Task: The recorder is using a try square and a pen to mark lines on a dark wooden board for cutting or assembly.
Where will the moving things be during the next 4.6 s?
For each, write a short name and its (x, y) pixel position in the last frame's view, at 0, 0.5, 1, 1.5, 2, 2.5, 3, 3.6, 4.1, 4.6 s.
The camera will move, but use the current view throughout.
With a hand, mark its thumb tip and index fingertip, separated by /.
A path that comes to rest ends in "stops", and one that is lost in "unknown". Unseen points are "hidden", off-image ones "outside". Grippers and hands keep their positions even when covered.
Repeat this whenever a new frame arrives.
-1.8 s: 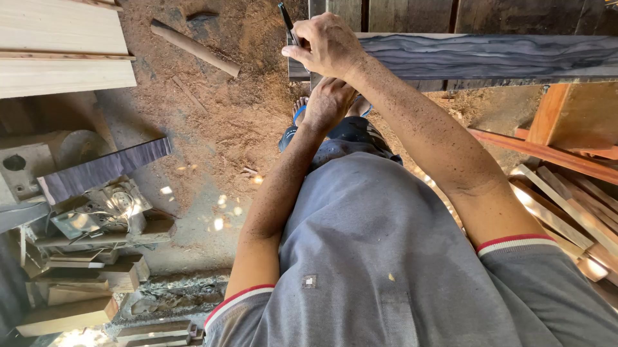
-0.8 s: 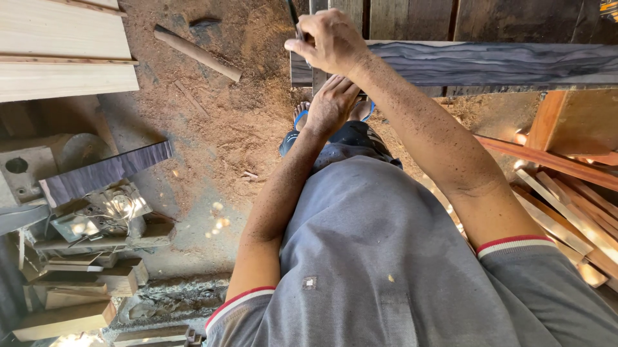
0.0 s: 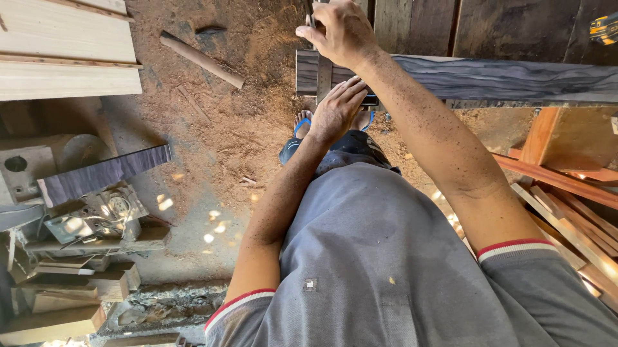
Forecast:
black and silver pen: (311, 17) (308, 41) (313, 39) (312, 41) (306, 47) (300, 50) (300, 48) (296, 51) (295, 50) (325, 10)
metal try square with black handle: (324, 67) (326, 16) (325, 16) (318, 22) (317, 22) (319, 23) (318, 24) (317, 24) (318, 23) (320, 52)
left hand: (360, 108)/(366, 89) (357, 109)/(366, 89) (356, 111)/(363, 90) (352, 106)/(355, 93) (352, 107)/(353, 96) (351, 107)/(352, 97) (350, 108)/(353, 97) (348, 107)/(354, 97) (349, 109)/(354, 96) (356, 104)/(360, 87)
right hand: (298, 32)/(319, 26) (298, 58)/(322, 56) (299, 50)/(323, 56) (297, 56)/(323, 60) (293, 62)/(316, 62) (290, 64)/(309, 57) (289, 63)/(314, 60) (287, 67)/(310, 64) (287, 69)/(307, 61) (306, 20)/(321, 25)

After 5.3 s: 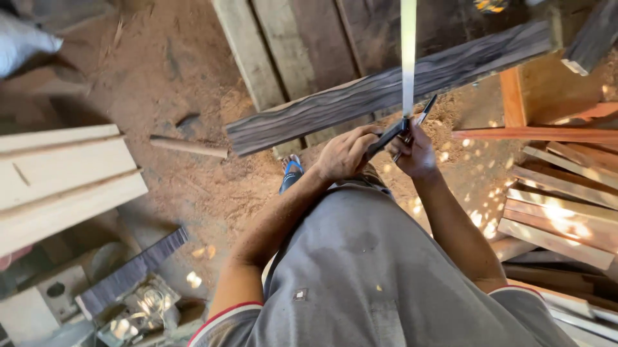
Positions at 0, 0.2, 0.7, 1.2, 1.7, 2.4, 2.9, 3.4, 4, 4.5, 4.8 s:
black and silver pen: (419, 120) (454, 117) (479, 114) (480, 114) (486, 105) (561, 99) (526, 98) (521, 96) (524, 95) (516, 97) (513, 97)
metal try square with black handle: (408, 77) (412, 72) (444, 68) (456, 54) (460, 45) (456, 54) (458, 54) (458, 58) stops
long dark-grained wooden board: (391, 89) (384, 100) (363, 115) (474, 68) stops
left hand: (371, 151)/(373, 137) (377, 140)/(379, 103) (306, 153)/(303, 107) (451, 121)/(461, 98) (437, 115)/(460, 102) (437, 112)/(453, 104) stops
right hand: (416, 120)/(404, 124) (432, 124)/(430, 119) (455, 123)/(449, 121) (461, 111)/(455, 109) (474, 104)/(466, 108) (559, 88)/(547, 92) (522, 92)/(513, 94) (518, 89)/(509, 92) (521, 89)/(515, 86) (516, 92)/(507, 89) (511, 91)/(504, 88)

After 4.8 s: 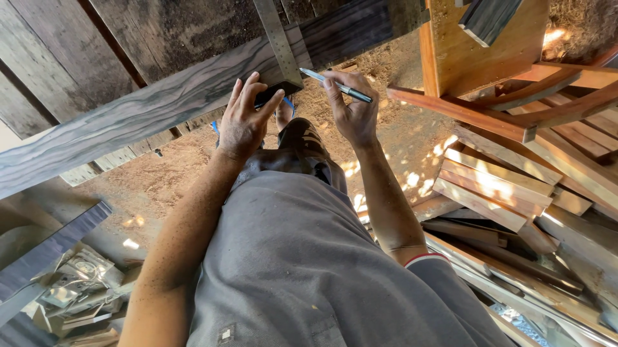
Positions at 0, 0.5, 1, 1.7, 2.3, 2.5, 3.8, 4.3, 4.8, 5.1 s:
black and silver pen: (335, 85) (335, 87) (335, 80) (332, 75) (311, 49) (320, 51) (310, 52) (324, 85) (332, 121) (360, 119)
metal try square with black handle: (278, 40) (278, 42) (279, 40) (280, 38) (274, 36) (273, 33) (266, 29) (268, 31) (270, 53) (305, 47)
left hand: (265, 107)/(282, 91) (263, 106)/(281, 91) (265, 107)/(281, 92) (265, 108)/(281, 91) (262, 107)/(279, 91) (259, 106)/(279, 92) (259, 108)/(276, 94) (260, 107)/(277, 93) (270, 136)/(276, 124) (280, 147)/(263, 103)
right hand: (329, 80)/(327, 73) (326, 81)/(325, 78) (328, 74)/(326, 70) (323, 70)/(321, 68) (304, 45)/(305, 38) (313, 43)/(311, 40) (306, 45)/(304, 41) (315, 76)/(312, 82) (317, 121)/(309, 125) (333, 121)/(328, 119)

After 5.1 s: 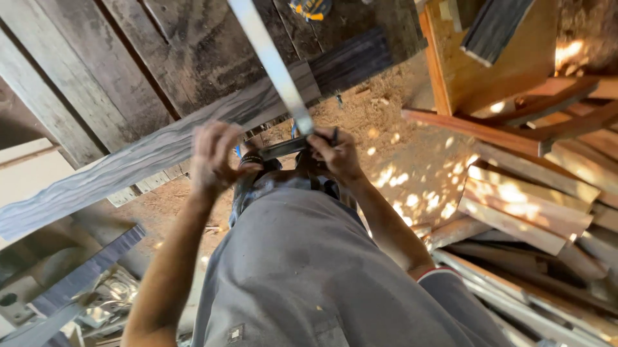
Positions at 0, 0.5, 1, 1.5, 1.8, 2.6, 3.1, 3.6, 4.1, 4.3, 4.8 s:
black and silver pen: (334, 138) (455, 106) (453, 106) (450, 104) (446, 103) (365, 115) (358, 112) (364, 110) (408, 95) (377, 98) (371, 97)
metal try square with black handle: (277, 75) (446, 40) (443, 38) (432, 36) (421, 39) (329, 52) (325, 49) (319, 54) stops
long dark-grained wooden board: (159, 149) (188, 136) (189, 136) (188, 136) (190, 137) (188, 128) (187, 133) (192, 131) stops
left hand: (259, 167)/(240, 127) (231, 144)/(214, 100) (224, 152)/(217, 106) (224, 148)/(220, 105) (232, 148)/(227, 105) (277, 125)/(263, 66) (317, 129)/(338, 92) (316, 126)/(331, 93) (312, 120)/(333, 91) stops
right hand: (308, 141)/(304, 139) (442, 88)/(437, 85) (441, 87)/(434, 85) (435, 88)/(429, 87) (429, 88)/(424, 88) (346, 106)/(339, 107) (344, 99)/(336, 100) (340, 105)/(335, 102) (413, 82)/(393, 83) (373, 89)/(369, 83) (364, 88)/(361, 82)

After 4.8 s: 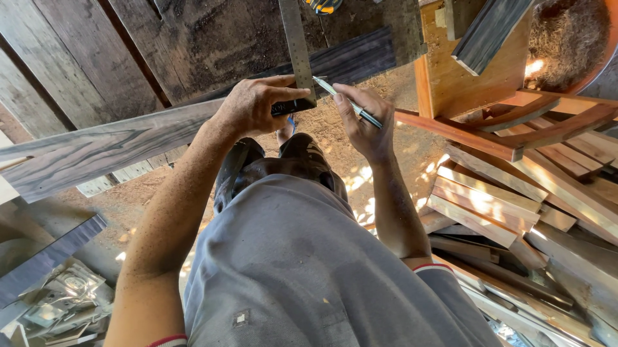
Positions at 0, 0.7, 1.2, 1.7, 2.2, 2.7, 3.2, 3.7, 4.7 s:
black and silver pen: (348, 102) (328, 111) (406, 117) (402, 118) (395, 123) (333, 135) (333, 111) (371, 108) (336, 105)
metal try square with black handle: (298, 52) (296, 57) (395, 55) (386, 57) (375, 64) (296, 76) (281, 64) stops
long dark-grained wooden board: (150, 120) (148, 123) (146, 125) (143, 130) (140, 132) stops
left hand: (286, 119)/(308, 91) (286, 126)/(291, 83) (214, 112)/(217, 102) (211, 118)/(218, 106) (210, 118)/(215, 106) (257, 138)/(251, 114) (264, 130)/(279, 116) stops
right hand: (341, 93)/(338, 87) (312, 107)/(301, 112) (387, 102)/(379, 100) (383, 106)/(374, 106) (375, 113)/(369, 109) (314, 129)/(306, 128) (311, 101)/(306, 106) (376, 95)/(359, 100) (331, 98)/(327, 95)

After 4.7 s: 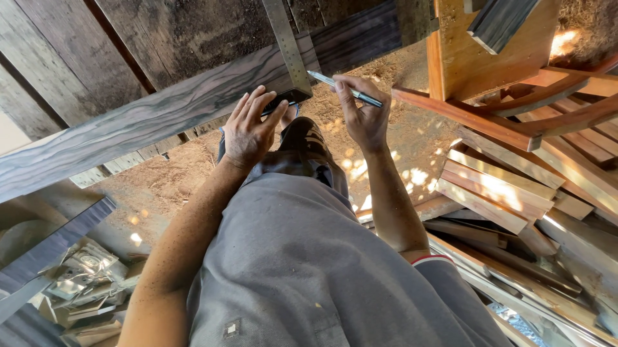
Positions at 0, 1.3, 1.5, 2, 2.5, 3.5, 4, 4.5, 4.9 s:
black and silver pen: (346, 89) (347, 85) (336, 66) (331, 60) (334, 83) (446, 100) (464, 94) (462, 66) (426, 54)
metal try square with black handle: (289, 48) (286, 48) (284, 46) (283, 44) (290, 23) outside outside outside outside
long dark-grained wooden board: (145, 118) (145, 118) (145, 118) (145, 118) (145, 118) (125, 97) (69, 42) outside outside
left hand: (274, 113)/(285, 101) (272, 113)/(281, 101) (272, 114)/(281, 101) (270, 117)/(281, 102) (284, 126)/(290, 105) (159, 94)/(142, 91) (69, 6)/(42, 28) outside outside
right hand: (341, 81)/(336, 78) (342, 73)/(337, 78) (333, 60)/(329, 52) (327, 50)/(321, 50) (311, 84)/(311, 90) (430, 75)/(428, 74) (459, 65)/(461, 63) (457, 29)/(455, 36) (411, 30)/(408, 30)

